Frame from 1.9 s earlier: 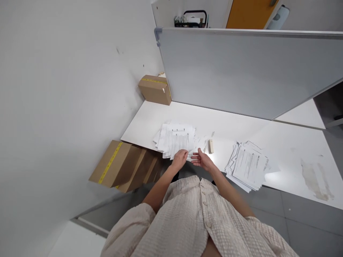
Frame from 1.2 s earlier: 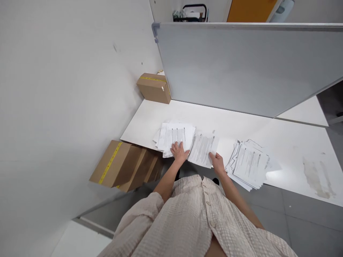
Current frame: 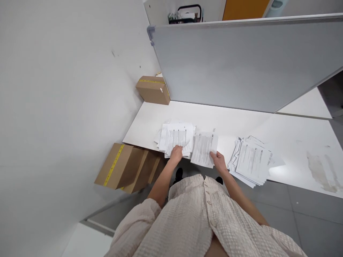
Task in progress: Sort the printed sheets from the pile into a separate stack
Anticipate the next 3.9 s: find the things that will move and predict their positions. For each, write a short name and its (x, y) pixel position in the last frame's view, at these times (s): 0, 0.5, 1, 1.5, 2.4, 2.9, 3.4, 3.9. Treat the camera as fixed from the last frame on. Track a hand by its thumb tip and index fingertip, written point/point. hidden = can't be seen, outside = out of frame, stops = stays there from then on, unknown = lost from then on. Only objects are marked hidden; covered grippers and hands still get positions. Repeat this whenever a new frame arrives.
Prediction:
printed paper sheets: (204, 148) (204, 150) (198, 152) (198, 149) (212, 152) stops
left hand: (181, 149)/(183, 149) (182, 141)/(179, 144) (193, 153)/(194, 153) (202, 166)/(203, 163) (202, 150)/(203, 148) (202, 149)/(202, 146) (202, 148)/(203, 146) (201, 143)/(203, 143)
right hand: (211, 152)/(209, 151) (211, 153)/(209, 151) (206, 149)/(203, 151) (203, 152)/(202, 152) (220, 156)/(217, 152) (218, 156)/(217, 154) (220, 155)/(219, 153) (221, 154)/(220, 151)

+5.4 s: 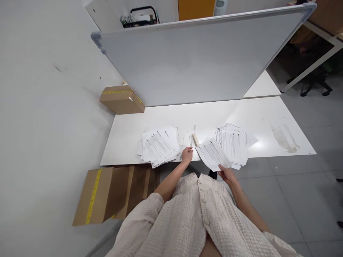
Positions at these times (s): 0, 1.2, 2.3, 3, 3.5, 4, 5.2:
printed paper sheets: (213, 154) (228, 147) (232, 146) stops
printed paper sheets: (159, 146) (159, 146) (159, 145) (189, 147) (191, 145) (191, 146) (181, 152)
left hand: (193, 150)/(193, 148) (193, 153)/(196, 146) (160, 154)/(160, 148) (172, 157)/(171, 152) (166, 155)/(168, 157) (166, 155)/(166, 157) (167, 159)/(170, 163)
right hand: (218, 165)/(220, 165) (228, 159)/(230, 158) (194, 154)/(193, 159) (194, 153)/(194, 152) (197, 152)/(196, 150) (197, 152)/(196, 151) (188, 156)/(186, 153)

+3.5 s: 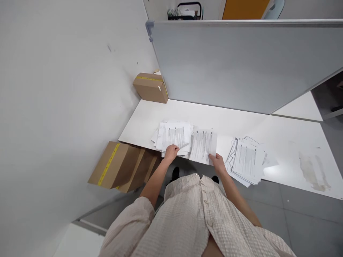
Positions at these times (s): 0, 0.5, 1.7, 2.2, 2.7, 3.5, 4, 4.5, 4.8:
printed paper sheets: (204, 146) (204, 147) (192, 150) (208, 151) (209, 152) (211, 149) (216, 152) (213, 152) (212, 154)
left hand: (178, 149)/(179, 151) (178, 148)/(177, 151) (179, 153)/(180, 157) (195, 149)/(197, 146) (197, 150)/(199, 148) (199, 150)/(199, 146) (203, 149)/(205, 149) (198, 151)/(198, 146) (198, 149)/(200, 149)
right hand: (209, 155)/(208, 152) (210, 155)/(208, 153) (200, 155)/(198, 153) (215, 155)/(213, 152) (214, 156)/(212, 155) (216, 154)/(214, 153) (230, 155)/(237, 144) (225, 158)/(225, 159) (222, 157)/(222, 157)

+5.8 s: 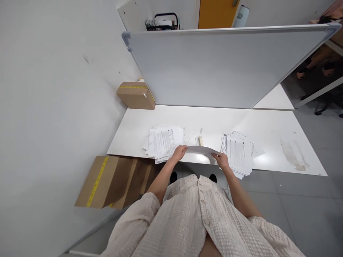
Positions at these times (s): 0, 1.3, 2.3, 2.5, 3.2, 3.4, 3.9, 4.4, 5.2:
printed paper sheets: (202, 150) (215, 160) (236, 155) (241, 154) stops
printed paper sheets: (165, 142) (165, 142) (165, 142) (165, 142) (166, 144) (165, 145) (163, 142) (176, 151) (191, 151)
left hand: (187, 148)/(189, 150) (196, 151)/(202, 146) (183, 149)/(182, 143) (175, 154)/(171, 145) (171, 153)/(172, 150) (169, 151)/(171, 151) (167, 147)/(169, 149) (182, 163)/(184, 163) (171, 159)/(170, 154)
right hand: (212, 154)/(213, 157) (219, 167)/(220, 166) unknown

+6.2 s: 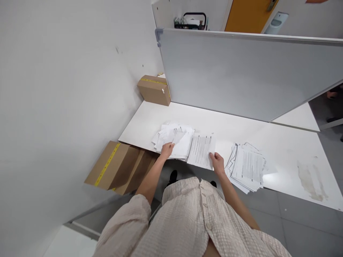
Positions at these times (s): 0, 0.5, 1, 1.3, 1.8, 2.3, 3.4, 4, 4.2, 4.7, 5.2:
printed paper sheets: (201, 151) (193, 153) (203, 158) (210, 157) (216, 157) (215, 158) (215, 158) (231, 174) (226, 170) (225, 166) (228, 166)
left hand: (174, 143)/(173, 149) (188, 164)/(193, 162) (190, 151)/(191, 149) (200, 153)/(203, 151) (205, 152)/(206, 154) (199, 152)/(199, 153) (198, 151)/(200, 151) (205, 153)/(207, 151) (204, 153)/(210, 150) stops
right hand: (211, 154)/(210, 156) (202, 151)/(200, 152) (212, 159)/(210, 157) (218, 159)/(216, 157) (224, 158)/(226, 149) (231, 164)/(229, 163) (223, 164)/(223, 165) (232, 187)/(233, 185) (225, 182)/(227, 181) (221, 176)/(223, 177) (225, 177)/(226, 178)

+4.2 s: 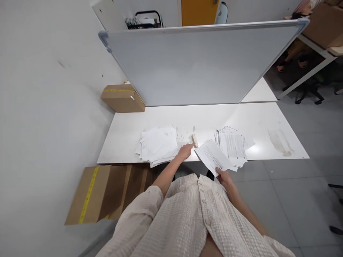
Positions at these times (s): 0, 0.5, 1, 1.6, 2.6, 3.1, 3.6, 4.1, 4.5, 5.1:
printed paper sheets: (212, 157) (211, 154) (213, 153) (232, 151) stops
printed paper sheets: (159, 143) (159, 143) (159, 143) (159, 143) (179, 151) (195, 146) (194, 146) (186, 150) (184, 151) (192, 147)
left hand: (190, 148)/(194, 144) (189, 150)/(196, 145) (190, 151)/(196, 144) (167, 152)/(164, 148) (175, 166)/(178, 161) (172, 160)/(173, 156) (170, 155)/(170, 156) (173, 157)/(175, 156) (182, 163)/(181, 158) (180, 148)/(181, 148)
right hand: (215, 168)/(217, 167) (211, 164)/(213, 164) (214, 164)/(215, 164) (232, 165)/(232, 169) (182, 152)/(183, 153) (198, 149)/(199, 149) (198, 150)/(197, 150) (190, 150)/(189, 149) (188, 152)/(187, 150) (199, 151)/(197, 148)

